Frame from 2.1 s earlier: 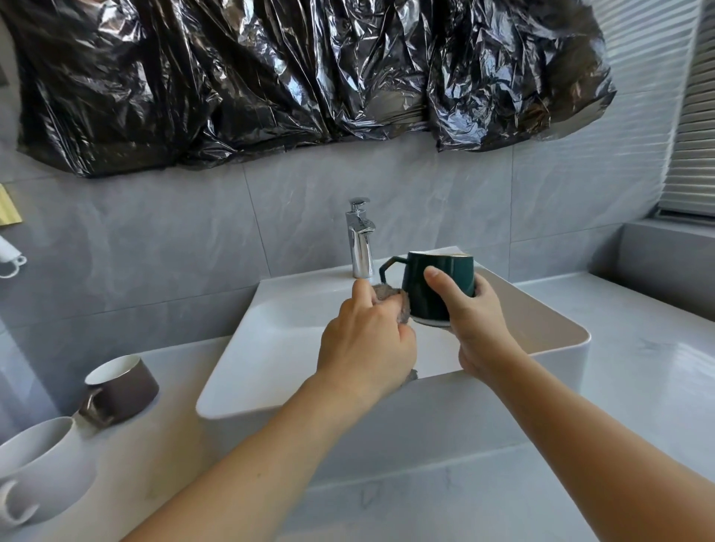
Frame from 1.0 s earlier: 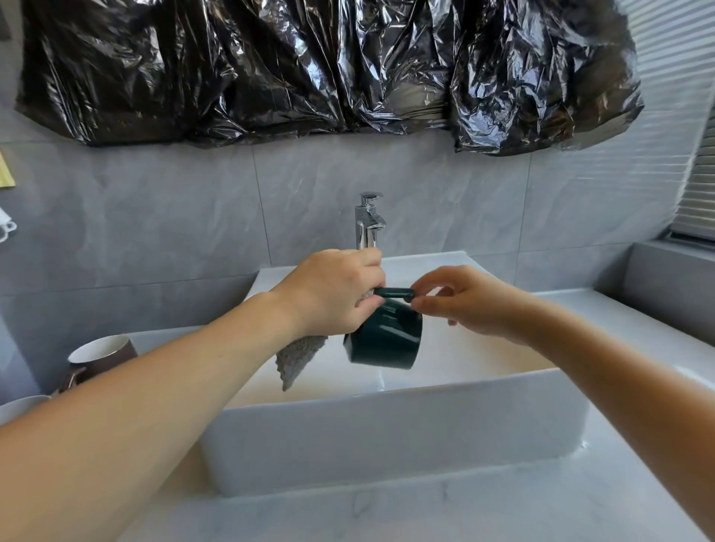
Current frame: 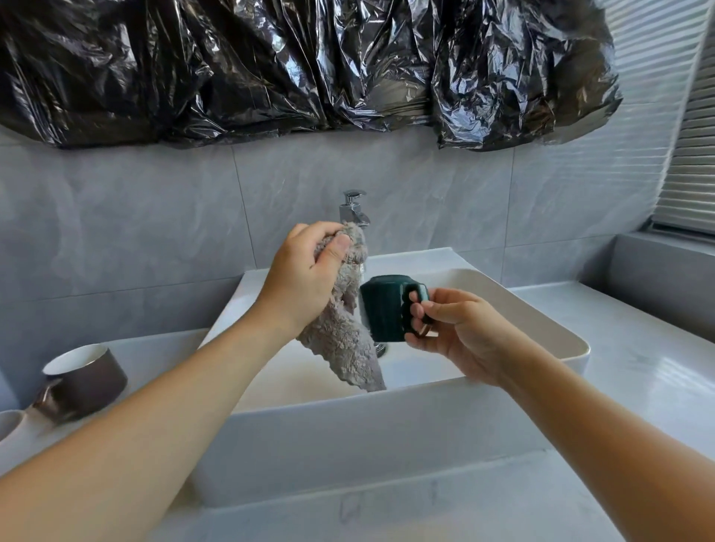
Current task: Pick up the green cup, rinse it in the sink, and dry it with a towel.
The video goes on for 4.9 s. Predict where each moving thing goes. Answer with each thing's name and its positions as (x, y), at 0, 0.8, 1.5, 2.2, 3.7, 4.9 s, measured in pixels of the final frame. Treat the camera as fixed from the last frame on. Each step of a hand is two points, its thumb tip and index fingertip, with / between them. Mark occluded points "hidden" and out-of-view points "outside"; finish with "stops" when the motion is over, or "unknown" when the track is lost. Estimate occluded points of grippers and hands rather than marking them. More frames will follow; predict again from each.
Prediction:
dark green mug: (390, 308) (416, 324) (419, 306) (436, 294) (440, 302) (439, 300)
grey towel: (342, 318) (394, 297) (403, 302) (328, 360) (394, 341) (397, 343)
left hand: (342, 234)/(344, 228) (396, 314)/(410, 293) (402, 331)/(415, 331) (367, 300)/(376, 299) (421, 269)/(426, 260) (407, 271)/(416, 270)
right hand: (414, 313)/(409, 302) (431, 292)/(435, 308) (437, 291)/(438, 305) (469, 282)/(485, 300) (462, 285)/(477, 299) (462, 288)/(489, 307)

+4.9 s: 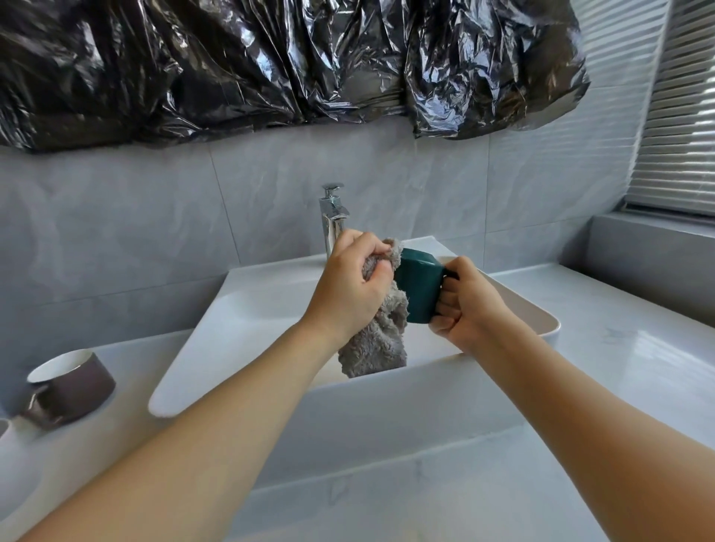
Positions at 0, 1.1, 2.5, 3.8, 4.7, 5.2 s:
dark green mug: (417, 286) (410, 287) (341, 306) (313, 279) (348, 292) (352, 304)
grey towel: (377, 330) (361, 341) (276, 358) (256, 351) (293, 364) (302, 400)
left hand: (383, 260)/(391, 257) (367, 275)/(359, 282) (326, 278)/(336, 263) (287, 255)/(292, 228) (318, 270)/(331, 250) (329, 311)/(340, 314)
right hand: (439, 273)/(463, 290) (446, 277)/(468, 292) (348, 329)/(374, 328) (323, 298)/(333, 294) (358, 265)/(360, 275) (360, 284)/(370, 293)

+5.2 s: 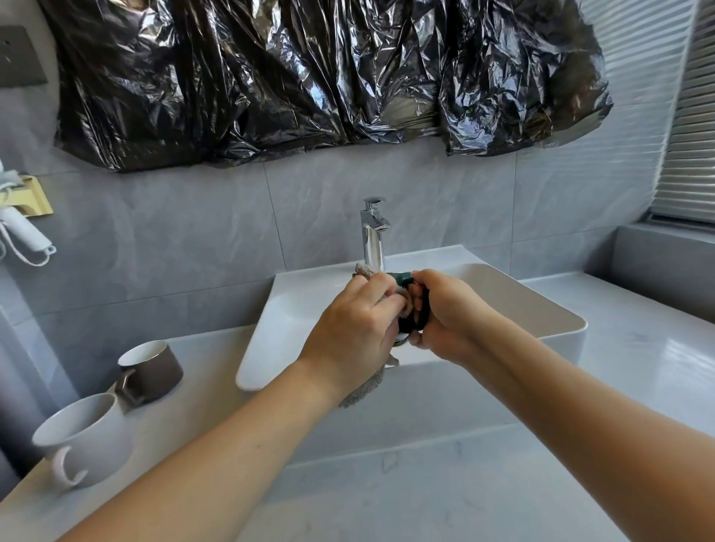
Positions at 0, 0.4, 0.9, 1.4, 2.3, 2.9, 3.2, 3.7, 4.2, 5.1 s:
dark green mug: (406, 302) (387, 292) (403, 285) (407, 300) (411, 299) (410, 292) (398, 290) (397, 294) (379, 307) (384, 310)
grey towel: (366, 380) (384, 363) (371, 346) (382, 361) (383, 352) (364, 336) (340, 356) (337, 361) (312, 360) (330, 347)
left hand: (388, 307)/(396, 310) (390, 327)/(398, 331) (383, 271)/(386, 255) (395, 320)/(398, 314) (392, 304)/(396, 294) (379, 269)/(382, 262) (346, 301)/(346, 300) (352, 297)/(351, 298) (376, 341)/(373, 275) (376, 308)/(368, 288)
right hand: (411, 286)/(423, 292) (414, 284)/(426, 296) (418, 270)/(427, 280) (421, 291)/(431, 302) (431, 294)/(447, 305) (434, 293)/(452, 307) (434, 292)/(451, 306) (431, 294)/(450, 306) (417, 293)/(409, 302) (409, 318)/(423, 339)

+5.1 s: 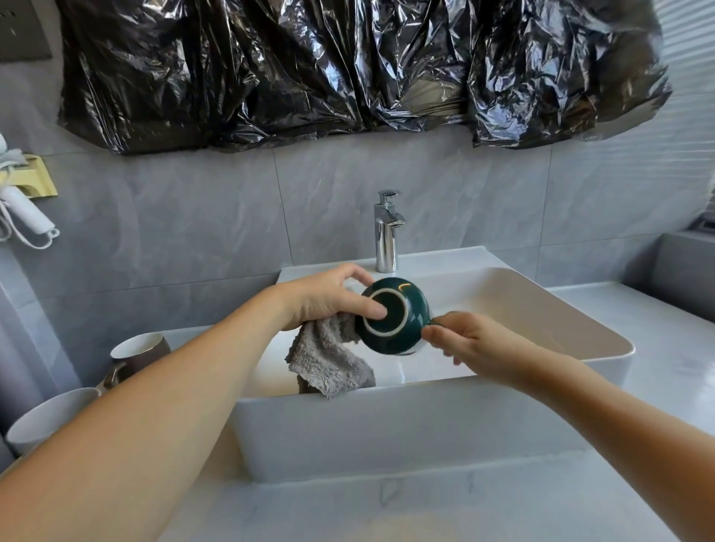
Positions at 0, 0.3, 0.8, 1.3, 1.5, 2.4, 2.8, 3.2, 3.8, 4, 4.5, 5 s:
dark green mug: (392, 316) (412, 304) (427, 286) (432, 314) (429, 300) (443, 261) (391, 299) (514, 371) outside outside outside outside
grey towel: (328, 356) (361, 350) (374, 348) (375, 352) (384, 327) (366, 351) (392, 520) (360, 510) stops
left hand: (383, 314)/(376, 290) (402, 276)/(402, 271) (380, 277)/(388, 271) (438, 280)/(450, 287) (428, 250)/(440, 252) (371, 273)/(374, 278) (374, 486)/(368, 500) (549, 378)/(483, 338) outside outside outside outside
right hand: (420, 327)/(435, 353) (431, 316)/(435, 345) (450, 292)/(446, 324) (436, 303)/(444, 331) (437, 302)/(445, 332) (456, 278)/(484, 314) (423, 357)/(454, 352) (595, 440)/(624, 419) outside outside outside outside

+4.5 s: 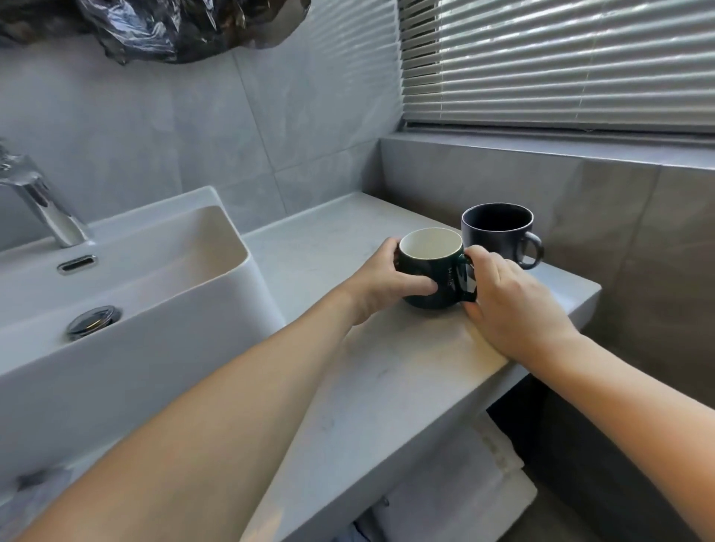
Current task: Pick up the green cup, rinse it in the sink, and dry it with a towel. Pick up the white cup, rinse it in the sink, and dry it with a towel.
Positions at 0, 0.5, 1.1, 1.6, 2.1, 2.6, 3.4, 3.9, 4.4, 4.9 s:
dark green mug: (432, 268) (399, 272) stops
white mug: outside outside outside outside outside outside outside outside (30, 245) (5, 225)
left hand: (432, 288)/(420, 251) (313, 239)/(300, 188) outside outside outside outside outside outside outside/(7, 146) outside/(3, 141)
right hand: (471, 311)/(473, 258) (368, 266)/(376, 204) outside outside outside outside outside outside/(24, 251) (36, 228)/(70, 243) (27, 222)/(15, 217)

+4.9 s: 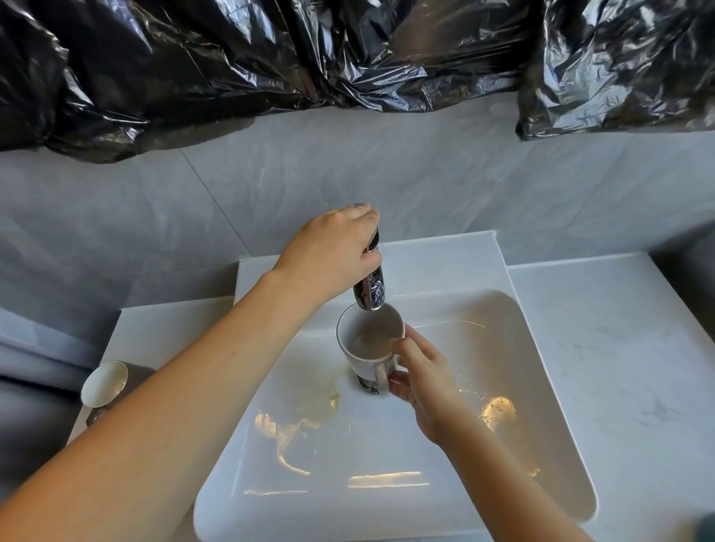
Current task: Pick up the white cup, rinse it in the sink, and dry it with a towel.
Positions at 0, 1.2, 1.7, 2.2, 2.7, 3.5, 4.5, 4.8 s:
white mug: (371, 341) (376, 348) (378, 353) (383, 356) (387, 340) (391, 364) (390, 368) (398, 369)
left hand: (367, 248)/(368, 222) (360, 392)/(374, 366) (386, 387)/(399, 389) (356, 379)/(375, 376) (344, 375)/(359, 378) (357, 369)/(368, 367) (372, 363)/(365, 376) (368, 345)/(372, 362)
right hand: (387, 343)/(373, 326) (396, 354)/(385, 321) (398, 350)/(398, 326) (402, 343)/(388, 333) (404, 319)/(403, 323) (397, 342)/(401, 352) (408, 331)/(403, 353) (412, 334)/(405, 351)

